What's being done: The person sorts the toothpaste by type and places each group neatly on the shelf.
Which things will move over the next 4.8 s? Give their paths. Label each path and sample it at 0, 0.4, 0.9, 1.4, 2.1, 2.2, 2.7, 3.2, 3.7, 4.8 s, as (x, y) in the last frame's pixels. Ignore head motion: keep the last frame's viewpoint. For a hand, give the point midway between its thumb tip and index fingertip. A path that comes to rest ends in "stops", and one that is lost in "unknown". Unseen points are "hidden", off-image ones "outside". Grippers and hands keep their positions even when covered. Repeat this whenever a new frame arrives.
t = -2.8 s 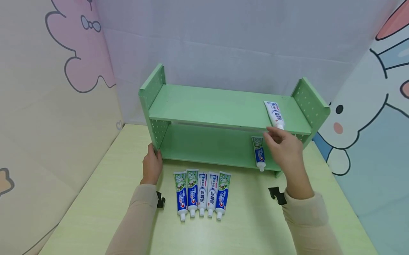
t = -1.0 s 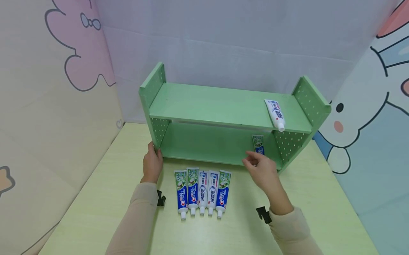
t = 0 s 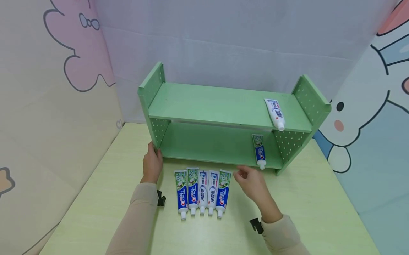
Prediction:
right hand: (234, 172) (231, 179) (229, 187) (228, 190) (224, 193) (224, 193) (224, 194) (225, 193) (223, 192) (229, 190)

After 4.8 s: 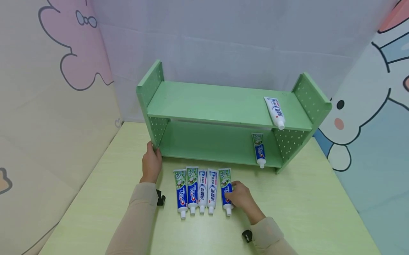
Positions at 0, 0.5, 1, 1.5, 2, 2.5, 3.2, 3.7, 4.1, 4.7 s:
green and blue toothpaste tube: (226, 191) (228, 191) (229, 191) (229, 191) (229, 187) (229, 180) (232, 170) (234, 165) (235, 160) (235, 152)
right hand: (228, 190) (230, 190) (231, 190) (231, 188) (231, 186) (231, 179) (234, 169) (235, 164) (236, 159) (237, 151)

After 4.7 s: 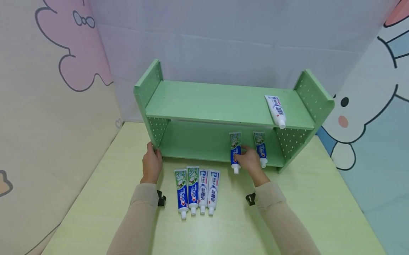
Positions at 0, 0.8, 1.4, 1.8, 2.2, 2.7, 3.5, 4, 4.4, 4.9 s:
right hand: (237, 151) (236, 147) (236, 147) (237, 147) (238, 148) (239, 148) (239, 153) (239, 158) (234, 165) (232, 171)

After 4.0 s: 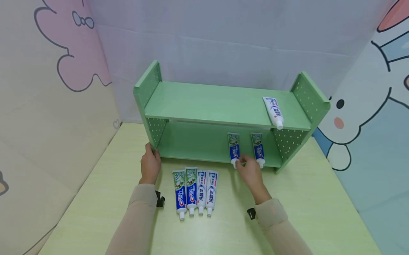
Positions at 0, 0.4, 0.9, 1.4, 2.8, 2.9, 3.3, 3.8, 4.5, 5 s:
right hand: (237, 158) (233, 166) (230, 171) (224, 178) (216, 192) (215, 192) (213, 192) stops

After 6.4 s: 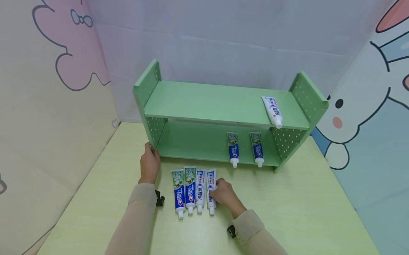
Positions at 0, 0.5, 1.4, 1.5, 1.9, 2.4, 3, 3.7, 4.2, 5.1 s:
white toothpaste tube: (212, 191) (212, 190) (214, 190) (214, 190) (214, 189) (214, 189) (214, 187) (215, 184) (216, 182) (218, 178)
right hand: (212, 189) (213, 188) (215, 186) (215, 186) (215, 186) (215, 186) (215, 184) (215, 181) (216, 179) (219, 175)

